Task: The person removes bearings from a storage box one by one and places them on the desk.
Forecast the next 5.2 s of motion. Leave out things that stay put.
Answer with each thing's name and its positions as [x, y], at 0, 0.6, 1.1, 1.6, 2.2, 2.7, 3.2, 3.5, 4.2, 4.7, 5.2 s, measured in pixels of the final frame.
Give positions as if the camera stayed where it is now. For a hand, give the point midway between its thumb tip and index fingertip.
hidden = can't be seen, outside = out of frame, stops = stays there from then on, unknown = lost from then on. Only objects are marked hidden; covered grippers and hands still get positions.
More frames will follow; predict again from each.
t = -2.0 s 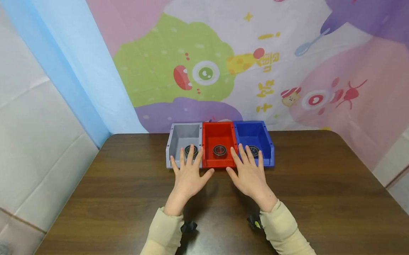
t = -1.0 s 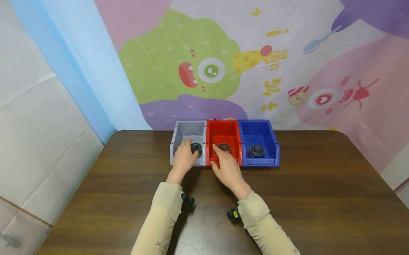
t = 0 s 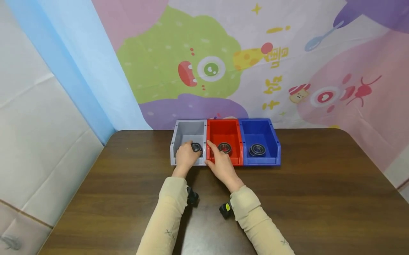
black and silver ball bearing: [195, 147] [193, 146] [192, 146] [191, 149] [184, 164] [184, 171] [183, 179] [181, 182] stops
left hand: [195, 146] [192, 143] [194, 145] [193, 147] [187, 161] [186, 170] [186, 180] [182, 183] stops

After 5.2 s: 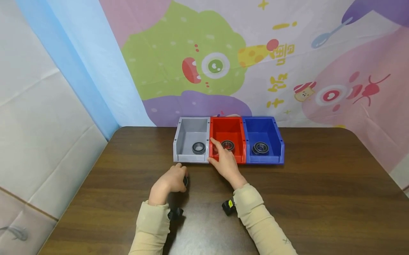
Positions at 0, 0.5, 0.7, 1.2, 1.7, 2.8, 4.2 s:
left hand: [184, 181] [184, 180] [184, 180] [184, 180] [183, 180] [192, 166] [202, 146]

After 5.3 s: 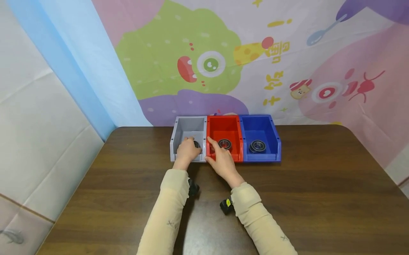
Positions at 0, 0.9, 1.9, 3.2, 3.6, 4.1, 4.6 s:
black and silver ball bearing: [195, 145] [193, 144] [191, 162] [199, 180] [198, 182] stops
left hand: [196, 143] [195, 141] [193, 160] [199, 180] [199, 182] [199, 183] [199, 169]

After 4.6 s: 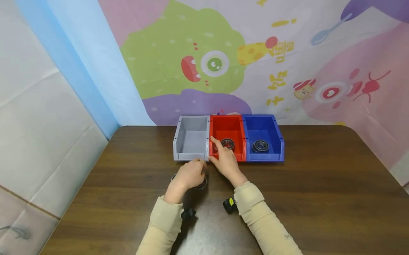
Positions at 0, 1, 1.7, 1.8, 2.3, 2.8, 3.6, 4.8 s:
left hand: [202, 169] [205, 154] stops
right hand: [207, 146] [213, 140] [218, 141] [218, 142] [219, 142] stops

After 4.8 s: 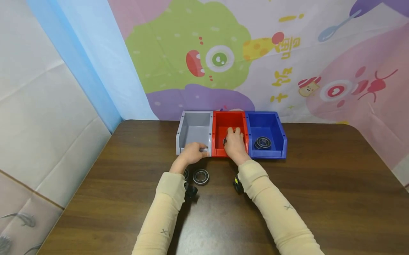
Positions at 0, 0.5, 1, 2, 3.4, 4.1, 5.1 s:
black and silver ball bearing: [227, 141] [227, 140] [228, 139] [225, 150] [220, 172] [220, 174] [219, 176]
right hand: [224, 137] [224, 136] [221, 138] [218, 149] [213, 173] [212, 175] [212, 176]

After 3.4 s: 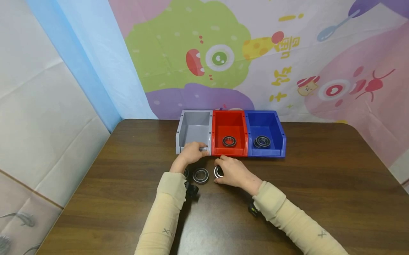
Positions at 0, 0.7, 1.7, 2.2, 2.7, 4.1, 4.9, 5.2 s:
right hand: [213, 172] [212, 174] [212, 175] [212, 175] [219, 150] [217, 141] stops

